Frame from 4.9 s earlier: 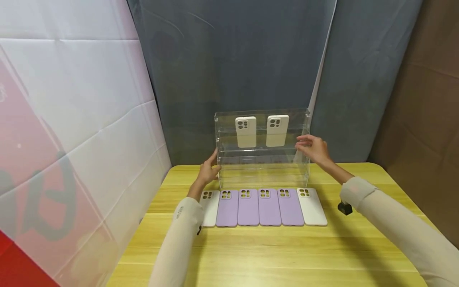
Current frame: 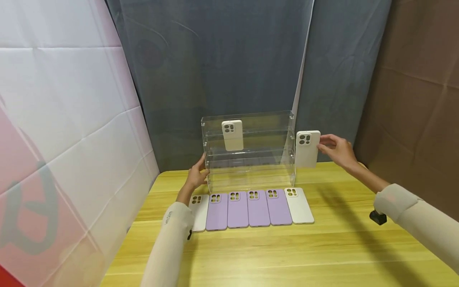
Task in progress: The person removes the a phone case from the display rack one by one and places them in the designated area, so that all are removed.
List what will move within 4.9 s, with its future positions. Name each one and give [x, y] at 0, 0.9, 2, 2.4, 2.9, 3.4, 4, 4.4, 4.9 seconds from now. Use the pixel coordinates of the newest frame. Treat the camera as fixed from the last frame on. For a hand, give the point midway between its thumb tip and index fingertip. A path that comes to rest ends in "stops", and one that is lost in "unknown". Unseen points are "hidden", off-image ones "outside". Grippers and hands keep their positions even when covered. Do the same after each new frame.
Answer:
white phone case: [307, 149] [318, 177] [321, 204] stops
right hand: [307, 142] [316, 167] [314, 185] [312, 189] [311, 189] [308, 186] [297, 173] [285, 166] [275, 159]

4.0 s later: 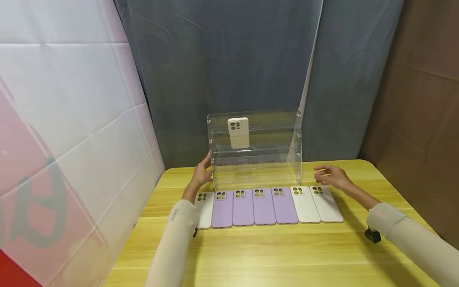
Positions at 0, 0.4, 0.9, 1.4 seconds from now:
right hand: [304, 172] [291, 164] [282, 158] [270, 150]

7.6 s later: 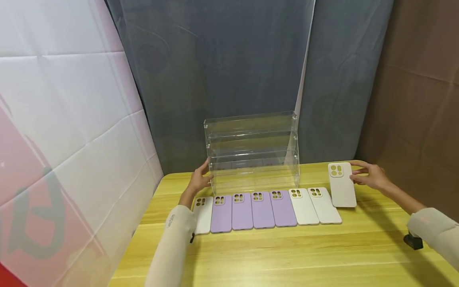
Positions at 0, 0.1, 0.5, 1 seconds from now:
white phone case: [342, 185] [344, 186] [346, 193] [345, 199]
right hand: [339, 170] [340, 172] [342, 178] [338, 183]

